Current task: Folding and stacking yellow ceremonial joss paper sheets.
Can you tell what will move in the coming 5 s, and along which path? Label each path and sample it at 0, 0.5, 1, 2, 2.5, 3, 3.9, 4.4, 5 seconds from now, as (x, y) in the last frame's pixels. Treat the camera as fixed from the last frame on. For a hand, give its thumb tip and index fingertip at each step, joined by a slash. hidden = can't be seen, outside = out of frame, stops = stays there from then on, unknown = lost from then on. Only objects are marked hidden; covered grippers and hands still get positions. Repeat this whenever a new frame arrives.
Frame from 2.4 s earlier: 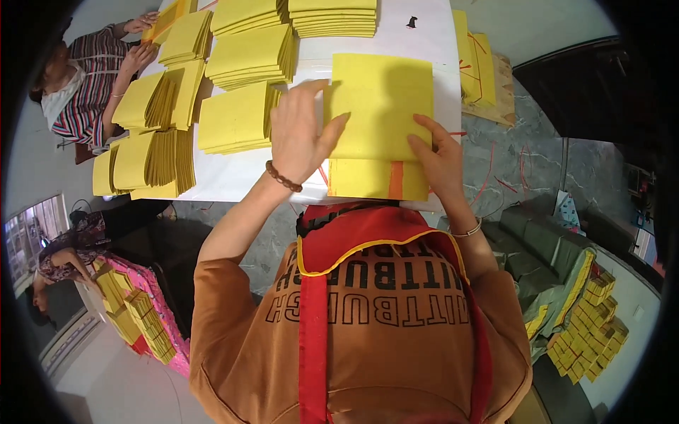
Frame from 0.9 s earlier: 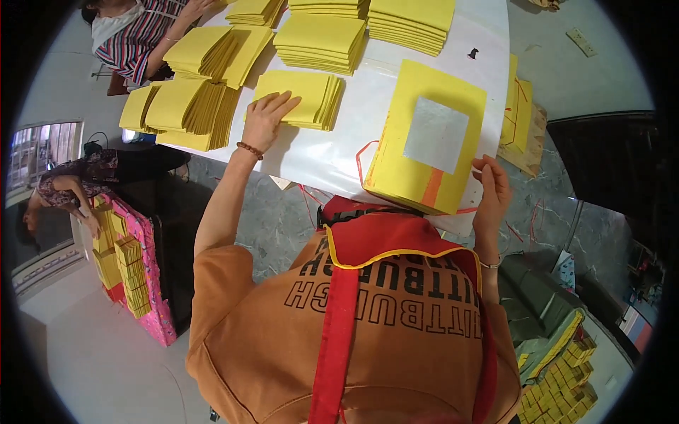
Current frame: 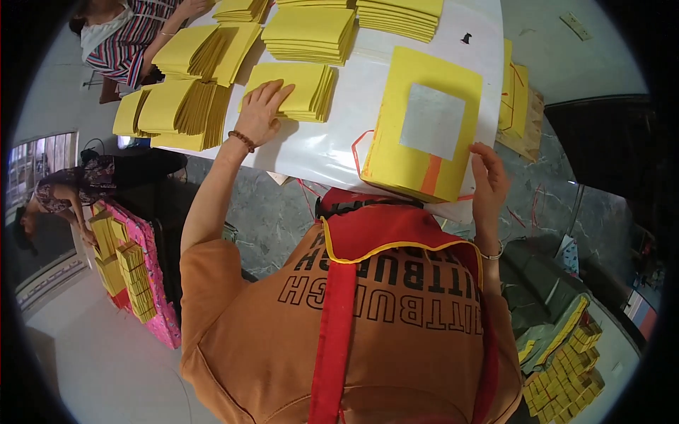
yellow joss paper sheet with silver foil: (429, 123) (429, 123) (430, 121) (428, 118) (429, 116) (425, 130) (430, 106) stops
left hand: (274, 120)/(291, 87) (374, 170)/(387, 142) (401, 171)/(401, 164) (396, 159)/(395, 161) (385, 163)/(405, 140) (376, 160)/(390, 149) (397, 103)/(393, 86) (423, 177)/(439, 136) (418, 150)/(440, 126)
right hand: (476, 158)/(475, 146) (459, 162)/(464, 149) (468, 157)/(461, 152) (467, 155)/(460, 151) (450, 165)/(457, 155) (444, 183)/(447, 166) (454, 139)/(462, 122) (446, 156)/(462, 131) (476, 164)/(471, 147)

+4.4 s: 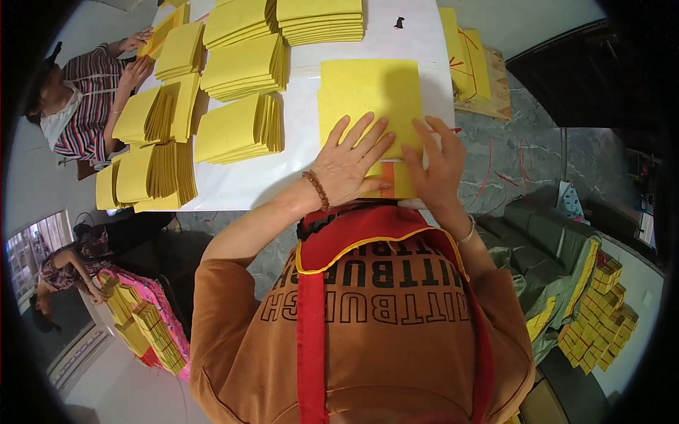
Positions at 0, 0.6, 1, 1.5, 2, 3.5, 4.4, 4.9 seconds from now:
yellow joss paper sheet with silver foil: (371, 110) (376, 106) (248, 108) (244, 120) (250, 120) hidden hidden hidden
stack of folded yellow joss paper: (239, 131) (239, 131) (239, 131) (242, 134) (246, 131) (390, 117) (447, 84) (445, 86)
left hand: (386, 180)/(391, 135) (375, 154)/(390, 125) (235, 134)/(245, 104) (227, 140)/(217, 121) (226, 128)/(236, 130) (357, 165)/(345, 88) (389, 84)/(380, 40) (391, 75)/(382, 36)
right hand: (403, 153)/(412, 124) (436, 152)/(428, 135) (422, 131)/(413, 111) (254, 125)/(274, 98) (261, 121)/(279, 97) (408, 166)/(469, 96) (464, 101)/(436, 85) (461, 100)/(432, 84)

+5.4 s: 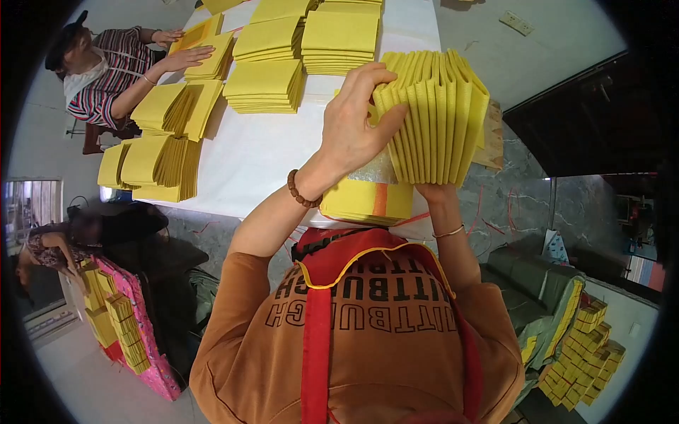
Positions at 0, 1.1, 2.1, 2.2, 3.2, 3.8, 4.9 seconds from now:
stack of folded yellow joss paper: (433, 117) (433, 116) (428, 117) (427, 117) (424, 117) (417, 117) (414, 117)
left hand: (401, 107)/(391, 77) (403, 111)/(373, 64) (381, 107)/(372, 72) (381, 107)/(372, 72) (371, 106)/(366, 74) (378, 108)/(368, 81) (399, 105)/(380, 79)

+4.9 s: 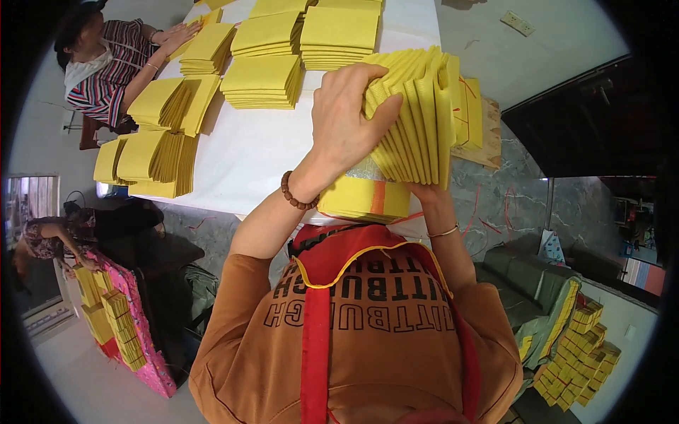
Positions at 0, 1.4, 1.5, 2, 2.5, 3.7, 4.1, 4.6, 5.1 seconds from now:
yellow joss paper sheet with silver foil: hidden (392, 105) (393, 104) (314, 101) (276, 145) (269, 143) stops
stack of folded yellow joss paper: (414, 114) (393, 146) (394, 145) (394, 128) (404, 127) (478, 150) (458, 142) (461, 91) (422, 75)
left hand: (399, 101)/(380, 75) (349, 119)/(375, 104) (348, 117)/(374, 102) (279, 125)/(285, 104) (266, 168)/(271, 148) (461, 178)/(444, 123) (464, 150)/(413, 112) (470, 102)/(412, 68) (430, 97)/(395, 68)
right hand: (441, 133)/(413, 119) (441, 128)/(433, 118) (440, 129)/(436, 118) (427, 148)/(438, 119) (434, 145)/(437, 121) (493, 174)/(491, 141) (479, 147)/(471, 126) (480, 111)/(466, 86) (446, 84)/(422, 49)

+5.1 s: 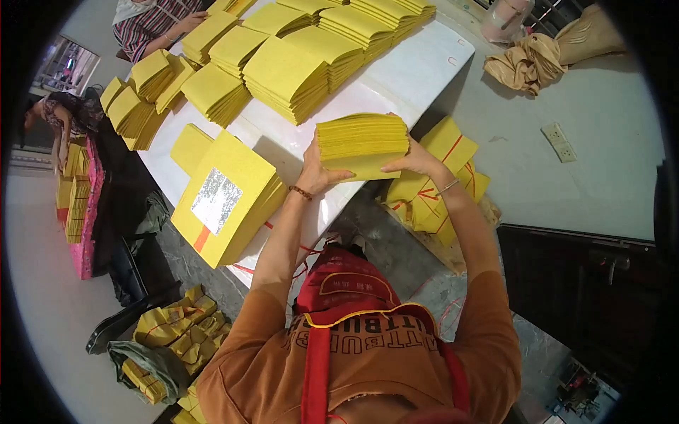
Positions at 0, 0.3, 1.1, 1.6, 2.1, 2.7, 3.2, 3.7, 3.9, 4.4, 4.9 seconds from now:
stack of folded yellow joss paper: (362, 146) (363, 137) (397, 93) (395, 25) outside outside outside outside outside stops
left hand: (354, 175)/(333, 128) (352, 165)/(332, 129) (395, 116)/(337, 67) (377, 33)/(337, 36) (351, 26)/(334, 20) (353, 56)/(350, 51) (375, 65)/(374, 56) (383, 56)/(382, 47) (319, 27)/(319, 19) (202, 97)/(209, 105) (204, 96)/(209, 98)
right hand: (383, 169)/(387, 118) (381, 158)/(385, 119) (410, 126)/(403, 107) (425, 35)/(412, 29) outside outside outside outside outside (221, 99)/(234, 112) (230, 91)/(227, 102)

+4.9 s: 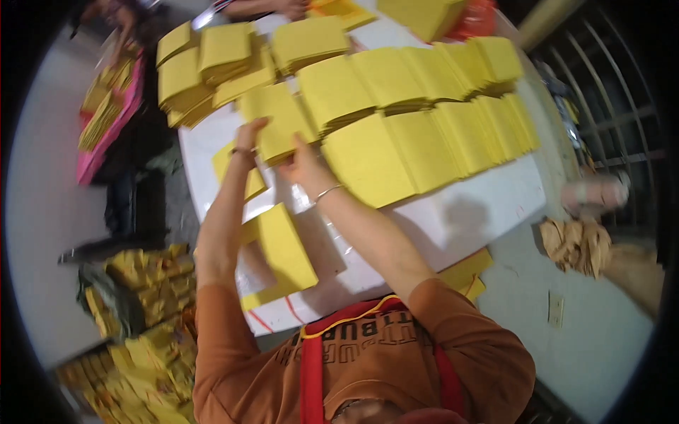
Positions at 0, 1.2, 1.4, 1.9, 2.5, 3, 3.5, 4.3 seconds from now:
stack of folded yellow joss paper: (278, 122) (509, 105) (509, 107) (509, 107) (514, 108) stops
stack of folded yellow joss paper: (369, 161) (369, 161) (369, 161) (369, 161) (369, 161) (357, 174) (351, 185) (473, 66)
left hand: (270, 116)/(274, 118) (372, 129)/(376, 114) (360, 132)/(364, 120) (356, 149)/(360, 138) (321, 132)/(302, 132) (343, 166)/(321, 162) (340, 174)/(334, 168) (453, 45)/(442, 37)
right hand: (300, 128)/(291, 135) (522, 107)/(516, 105) (520, 108)/(515, 107) (520, 107)/(515, 112) (494, 165)/(491, 161) (382, 198)/(391, 199) (384, 209)/(370, 210) (514, 95)/(492, 80)

